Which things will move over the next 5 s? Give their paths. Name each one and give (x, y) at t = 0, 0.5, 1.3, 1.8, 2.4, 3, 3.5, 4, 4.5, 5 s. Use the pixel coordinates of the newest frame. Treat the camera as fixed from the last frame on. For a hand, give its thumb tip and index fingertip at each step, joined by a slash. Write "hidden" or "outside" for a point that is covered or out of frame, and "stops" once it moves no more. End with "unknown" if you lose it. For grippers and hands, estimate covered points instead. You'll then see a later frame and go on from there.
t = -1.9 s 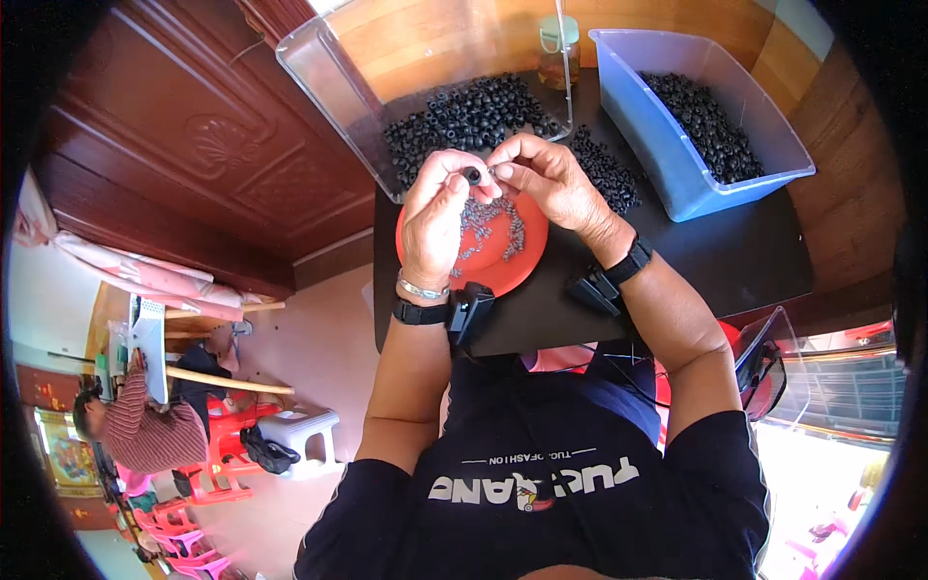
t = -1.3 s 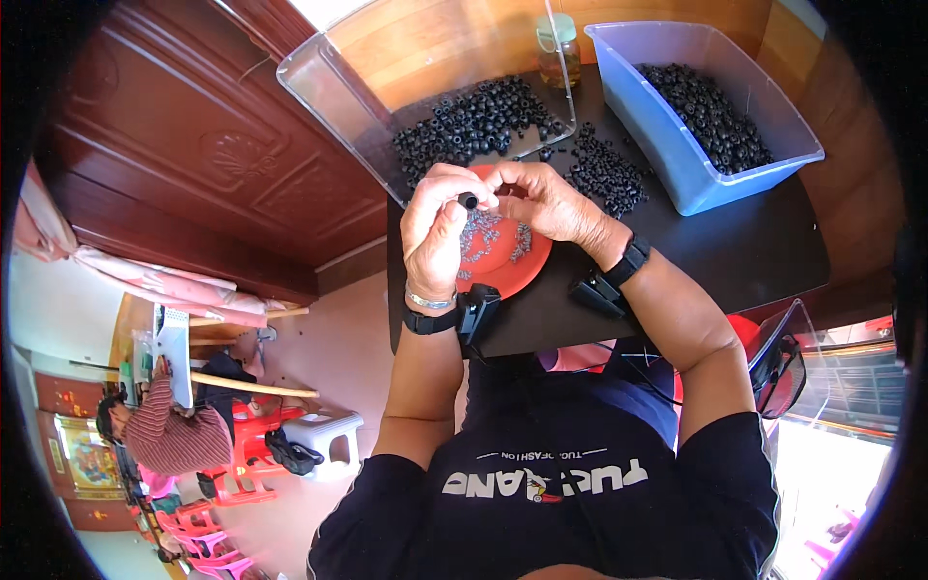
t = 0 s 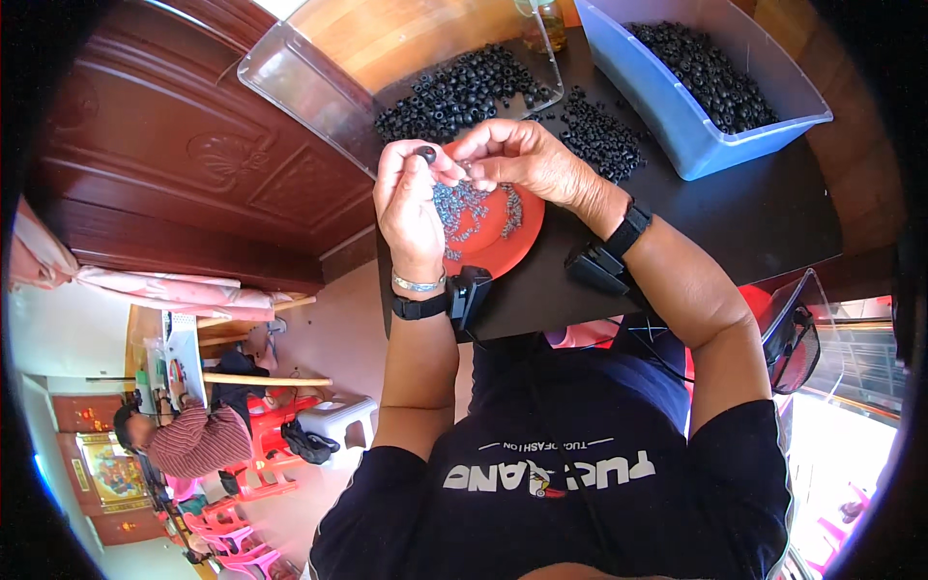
round black plastic cord-lock shell: (425, 155) (419, 153) (433, 179) (451, 220) (435, 227) (457, 240) (451, 251) (453, 268) (463, 266) (473, 267)
small metal spring: (463, 167) (464, 165) (453, 153) (454, 204) (444, 222) (463, 233) (452, 248) (468, 250) hidden hidden
left hand: (410, 155)/(431, 150) (402, 158)/(421, 147) (412, 180)/(438, 184) (422, 218)/(449, 218) (414, 229)/(435, 237) (440, 244)/(456, 248) (434, 254)/(449, 256) (432, 272)/(460, 262) (448, 267)/(467, 262) (449, 265)/(469, 266)
right hand: (474, 171)/(461, 165) (481, 164)/(462, 158) (465, 152)/(454, 141) (467, 209)/(456, 204) (462, 229)/(447, 221) (472, 232)/(463, 229) (463, 249)/(448, 242) (483, 252)/(470, 245) (482, 265)/(469, 263) (482, 279)/(473, 253)

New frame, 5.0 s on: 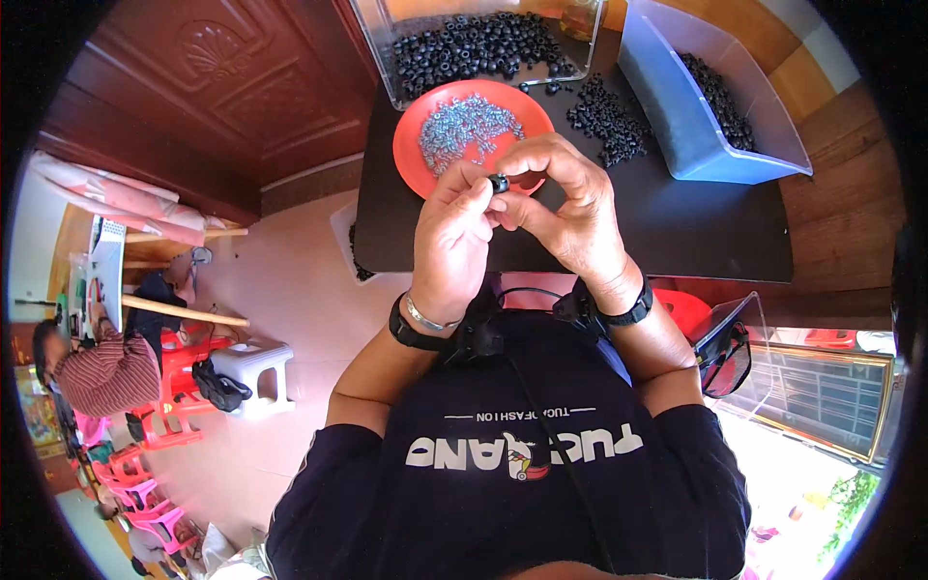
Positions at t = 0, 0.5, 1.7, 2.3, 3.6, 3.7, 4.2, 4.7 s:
round black plastic cord-lock shell: (497, 184) (506, 191) (499, 184) (492, 185) (504, 200) (507, 201) (512, 204) (516, 203)
left hand: (473, 176)/(492, 183) (480, 193)/(503, 194) (485, 184)/(504, 179) (472, 184)/(505, 183) (486, 200)/(509, 198) (487, 200)/(509, 200) (499, 202)/(511, 205) (495, 196)/(508, 197)
right hand: (500, 199)/(506, 168) (507, 215)/(512, 181) (515, 205)/(518, 195) (536, 189)/(529, 179) (542, 198)/(533, 182) (543, 199)/(534, 183) (524, 215)/(520, 193) (516, 220)/(521, 187)

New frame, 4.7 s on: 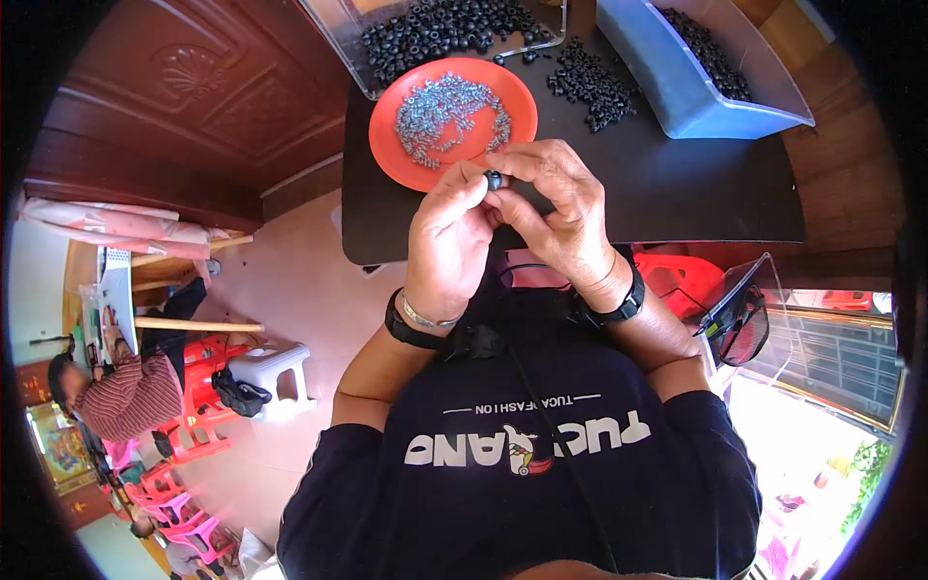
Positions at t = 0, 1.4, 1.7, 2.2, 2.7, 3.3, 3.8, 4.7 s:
round black plastic cord-lock shell: (493, 180) (423, 168) (417, 175) (420, 179) (441, 175) (470, 177) (481, 188) (463, 186)
small black plastic plunger: hidden hidden hidden hidden hidden (482, 176) (488, 171) (497, 163)
left hand: (471, 175)/(484, 175) (403, 177)/(424, 173) (397, 181)/(416, 177) (400, 184)/(420, 183) (416, 181)/(436, 180) (452, 176)/(461, 173) (462, 186)/(492, 184) (438, 185)/(466, 192)
right hand: (497, 197)/(495, 162) (610, 114)/(605, 101) (596, 95)/(593, 88) (570, 92)/(572, 89) (535, 131)/(516, 129) (487, 189)/(470, 161) (501, 195)/(477, 177) (507, 166)/(488, 149)

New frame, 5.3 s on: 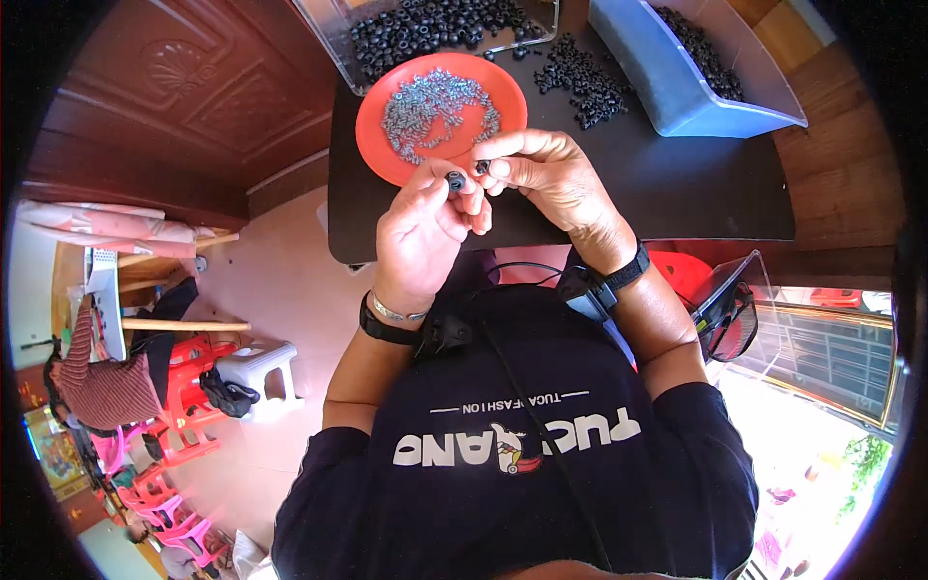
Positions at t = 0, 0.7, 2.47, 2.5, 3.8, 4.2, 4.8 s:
round black plastic cord-lock shell: (455, 181) (463, 179) (487, 184) (487, 184) (480, 175) (480, 177) (493, 185)
left hand: (428, 179)/(457, 184) (439, 177)/(461, 187) (472, 180)/(482, 190) (470, 179)/(480, 190) (460, 172)/(468, 179) (460, 176)/(469, 187) (470, 182)/(489, 188)
right hand: (494, 164)/(476, 150) (492, 168)/(474, 160) (486, 170)/(473, 160) (487, 168)/(472, 159) (479, 194)/(478, 160) (475, 195)/(482, 161) (483, 201)/(493, 167)

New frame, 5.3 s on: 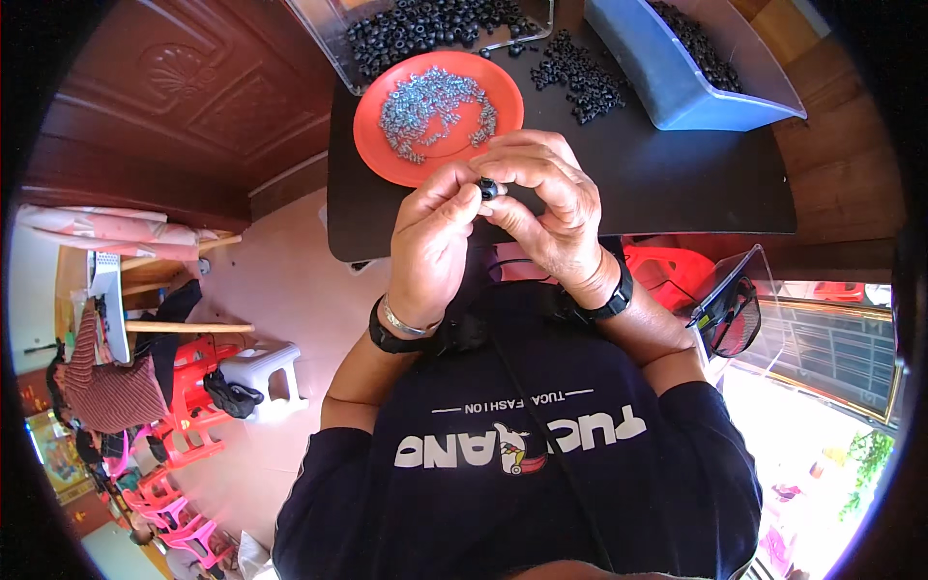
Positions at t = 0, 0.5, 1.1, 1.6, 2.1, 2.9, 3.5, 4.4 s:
round black plastic cord-lock shell: (487, 188) (484, 194) (503, 195) (498, 202) (493, 186) (477, 178) (466, 173) (442, 167)
left hand: (468, 183)/(494, 181) (463, 191)/(490, 186) (477, 191)/(509, 193) (495, 211)/(493, 202) (490, 191)/(496, 192) (482, 157)/(499, 155) (441, 166)/(478, 153) (417, 158)/(455, 167)
right hand: (477, 208)/(484, 170) (477, 210)/(486, 174) (494, 224)/(497, 179) (494, 228)/(497, 187) (497, 203)/(498, 169) (500, 169)/(491, 146) (478, 187)/(461, 155) (462, 168)/(449, 156)

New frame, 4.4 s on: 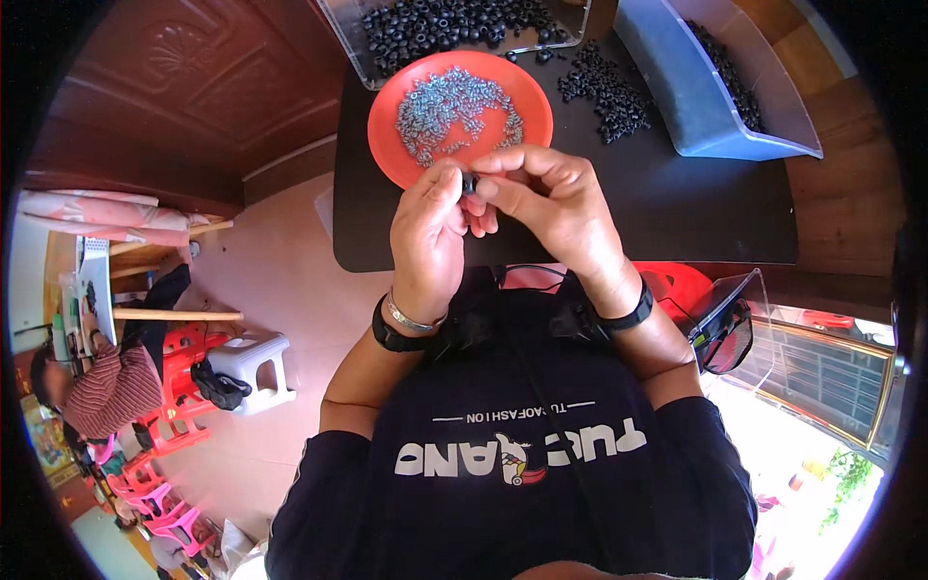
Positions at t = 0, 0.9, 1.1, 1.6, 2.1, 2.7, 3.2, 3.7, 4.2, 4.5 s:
round black plastic cord-lock shell: (467, 183) (494, 188) (503, 190) (502, 190) (522, 191) (519, 205) (514, 201) (516, 201) (517, 209) (520, 213)
left hand: (441, 171)/(479, 183) (471, 178)/(500, 187) (478, 182)/(504, 193) (482, 189)/(501, 196) (527, 212)/(512, 201) (513, 202)/(515, 209) (490, 193)/(512, 211) (491, 192)/(513, 207) (505, 203)/(511, 211) (503, 206)/(509, 215)
right hand: (489, 186)/(474, 171) (509, 206)/(511, 185) (509, 207)/(508, 182) (512, 215)/(500, 182) (518, 211)/(507, 173) (520, 222)/(519, 196) (534, 209)/(515, 193) (523, 220)/(515, 193) (522, 226)/(512, 196) (523, 231)/(517, 199)

